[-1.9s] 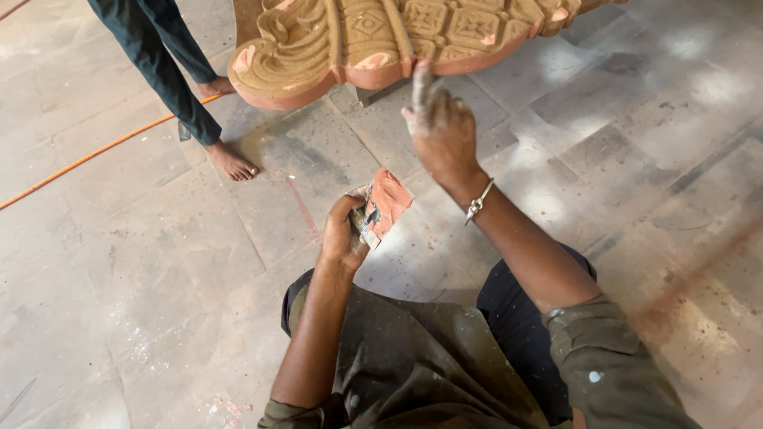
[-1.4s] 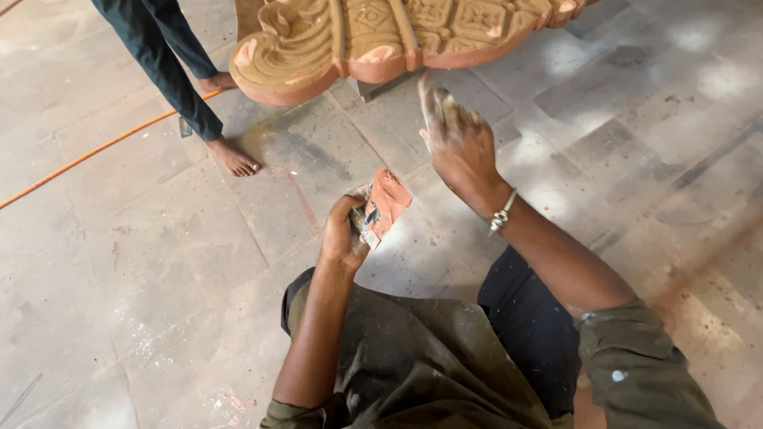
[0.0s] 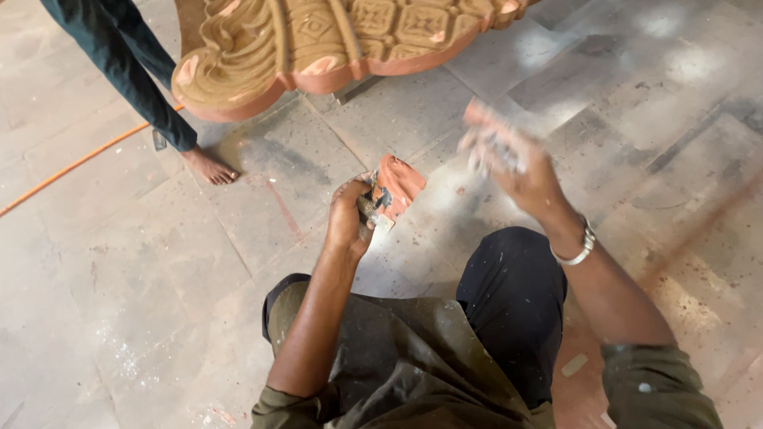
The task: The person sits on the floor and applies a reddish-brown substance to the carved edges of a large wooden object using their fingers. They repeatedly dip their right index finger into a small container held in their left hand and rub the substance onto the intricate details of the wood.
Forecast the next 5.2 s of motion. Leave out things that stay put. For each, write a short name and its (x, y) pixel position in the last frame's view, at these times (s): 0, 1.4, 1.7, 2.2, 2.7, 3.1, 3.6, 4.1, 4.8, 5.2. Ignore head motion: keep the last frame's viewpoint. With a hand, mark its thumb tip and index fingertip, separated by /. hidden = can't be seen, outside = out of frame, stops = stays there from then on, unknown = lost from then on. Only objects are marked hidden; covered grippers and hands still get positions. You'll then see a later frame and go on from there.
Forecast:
flat scraper loaded with reddish-brown putty: (395, 191) (407, 202) (406, 204) (410, 205) (411, 208) (413, 210) (418, 206) (426, 204) (432, 196) (421, 190)
left hand: (366, 185)/(382, 176) (379, 197)/(393, 190) (379, 195)/(390, 192) (381, 198)/(393, 192) (382, 200)/(393, 194) (385, 203)/(397, 196) (389, 200)/(402, 192) (402, 194)/(419, 184) (404, 184)/(421, 176) (391, 181)/(408, 172)
right hand: (478, 151)/(473, 111) (484, 95)/(511, 43) (476, 100)/(496, 55) (486, 84)/(506, 39) (498, 80)/(532, 28) (498, 51)/outside (491, 93)/(510, 40) (473, 156)/(462, 111) (487, 171)/(471, 168) (470, 86)/(510, 34)

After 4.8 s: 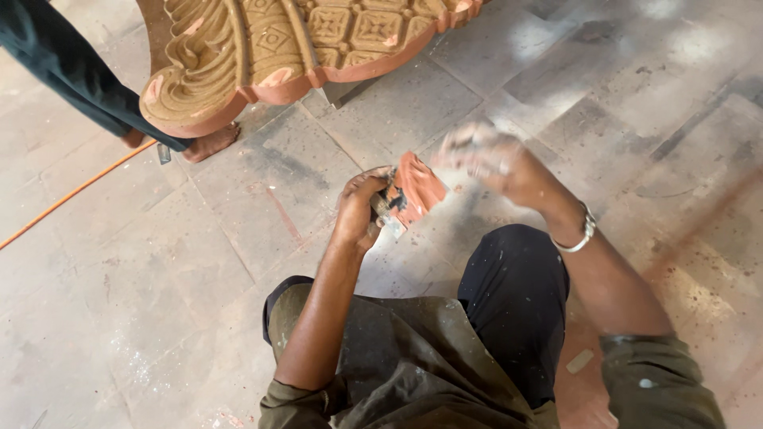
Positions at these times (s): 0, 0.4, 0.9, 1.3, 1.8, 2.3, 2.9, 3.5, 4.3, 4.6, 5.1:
flat scraper loaded with reddish-brown putty: (411, 192) (399, 187) (386, 189) (385, 184) (387, 177) (383, 169) (393, 169) (408, 151) (412, 143) (393, 143) (383, 142)
left hand: (383, 182)/(399, 173) (369, 179)/(386, 170) (355, 180)/(374, 171) (355, 178)/(373, 168) (366, 165)/(386, 151) (357, 160)/(376, 147) (365, 155)/(382, 145) (382, 139)/(400, 131) (389, 136)/(406, 127) (369, 135)/(381, 130) (361, 133)/(374, 125)
right hand: (459, 165)/(441, 163) (436, 79)/(466, 25) (431, 78)/(463, 29) (446, 50)/(438, 18) (435, 164)/(407, 137) (422, 108)/(431, 47) (433, 151)/(401, 125) (455, 66)/(458, 9) (468, 77)/(454, 41) (450, 70)/(441, 29) (442, 66)/(430, 31)

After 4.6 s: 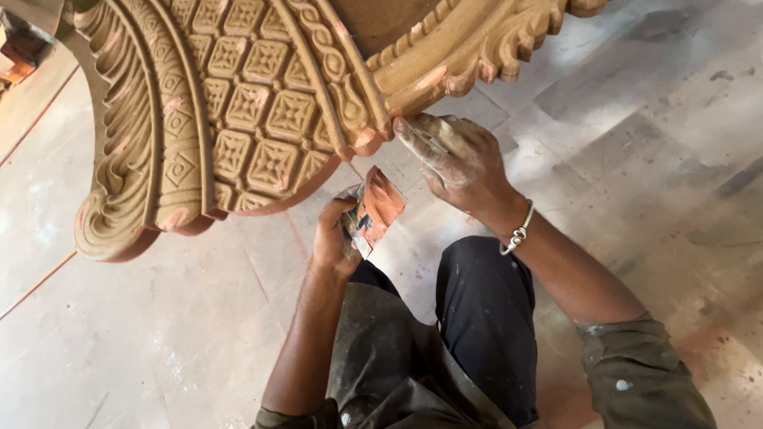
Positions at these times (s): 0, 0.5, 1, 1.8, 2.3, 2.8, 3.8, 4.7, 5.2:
flat scraper loaded with reddish-brown putty: (376, 210) (364, 208) (373, 206) (396, 217) (432, 224) (419, 195) (401, 202) (384, 212) (387, 212)
left hand: (348, 201)/(364, 194) (339, 201)/(355, 189) (345, 199)/(359, 189) (370, 203)/(388, 192) (406, 200)/(420, 194) (389, 183)/(405, 175) (373, 190)/(389, 182) (358, 205)/(373, 194) (361, 204)/(376, 194)
right hand: (427, 155)/(404, 124) (412, 157)/(384, 136) (423, 165)/(407, 131) (443, 215)/(415, 175) (482, 246)/(439, 213) (447, 164)/(445, 106) (423, 171)/(458, 119) (413, 152)/(470, 94) (414, 161)/(421, 132)

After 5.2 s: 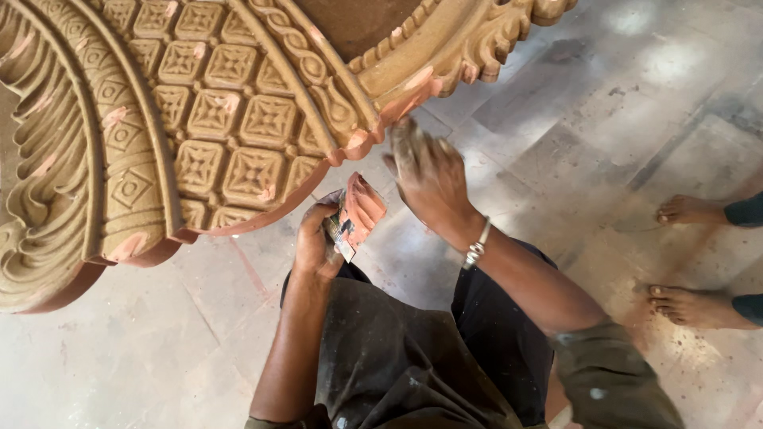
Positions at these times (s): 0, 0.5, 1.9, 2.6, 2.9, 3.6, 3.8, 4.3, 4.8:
flat scraper loaded with reddish-brown putty: (359, 213) (357, 217) (406, 195) (401, 192) (385, 196) (379, 200) (376, 201) (378, 202) (393, 199)
left hand: (331, 208)/(346, 196) (331, 208)/(349, 196) (379, 182)/(397, 172) (375, 180)/(395, 170) (360, 181)/(382, 170) (360, 188)/(378, 169) (355, 189)/(370, 173) (353, 190)/(374, 181) (368, 190)/(391, 183)
right hand: (387, 158)/(403, 122) (386, 144)/(406, 105) (456, 132)/(462, 63) (434, 129)/(470, 65) (427, 154)/(457, 88) (415, 155)/(459, 80) (426, 140)/(459, 96) (473, 139)/(456, 106) (474, 129)/(450, 91)

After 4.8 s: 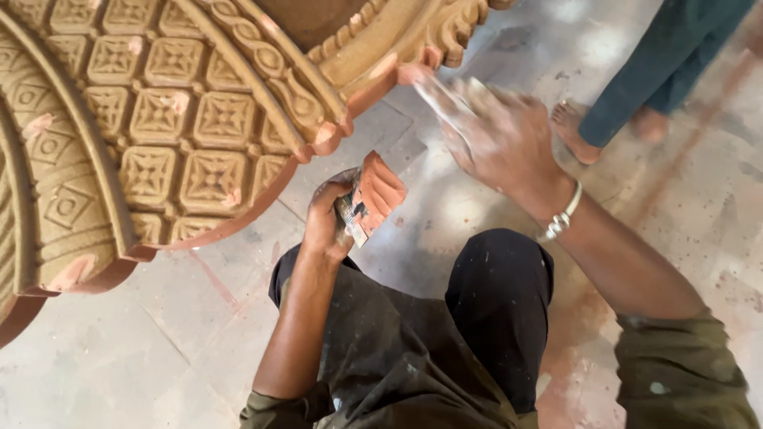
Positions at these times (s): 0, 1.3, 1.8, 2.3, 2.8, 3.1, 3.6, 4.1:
flat scraper loaded with reddish-brown putty: (374, 197) (388, 202) (382, 188) (378, 181) (382, 158) (384, 164) (403, 166) (385, 162)
left hand: (348, 189)/(371, 181) (362, 187)/(389, 176) (357, 176)/(384, 164) (361, 160)/(387, 152) (361, 140)/(386, 134) (363, 143)/(387, 136) (373, 155)/(391, 143) (344, 141)/(358, 135)
right hand: (450, 119)/(426, 82) (425, 126)/(414, 75) (447, 115)/(443, 71) (462, 147)/(432, 123) (440, 76)/(422, 38) (474, 77)/(430, 69) (469, 176)/(436, 161) (443, 121)/(449, 63)

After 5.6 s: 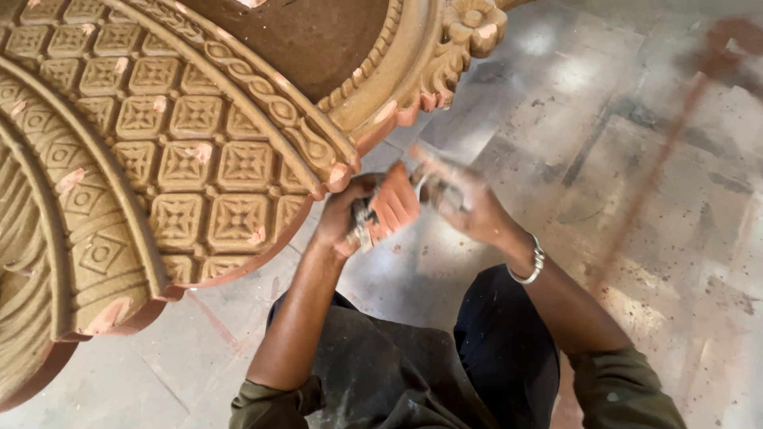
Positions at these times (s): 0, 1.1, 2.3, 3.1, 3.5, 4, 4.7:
flat scraper loaded with reddish-brown putty: (389, 206) (393, 202) (387, 203) (390, 205) (396, 206) (402, 196) (403, 204)
right hand: (427, 192)/(417, 141) (461, 138)/(448, 95) (419, 163)/(444, 104) (469, 127)/(431, 102) (472, 140)/(434, 118) (479, 190)/(453, 185) (484, 120)/(446, 99)

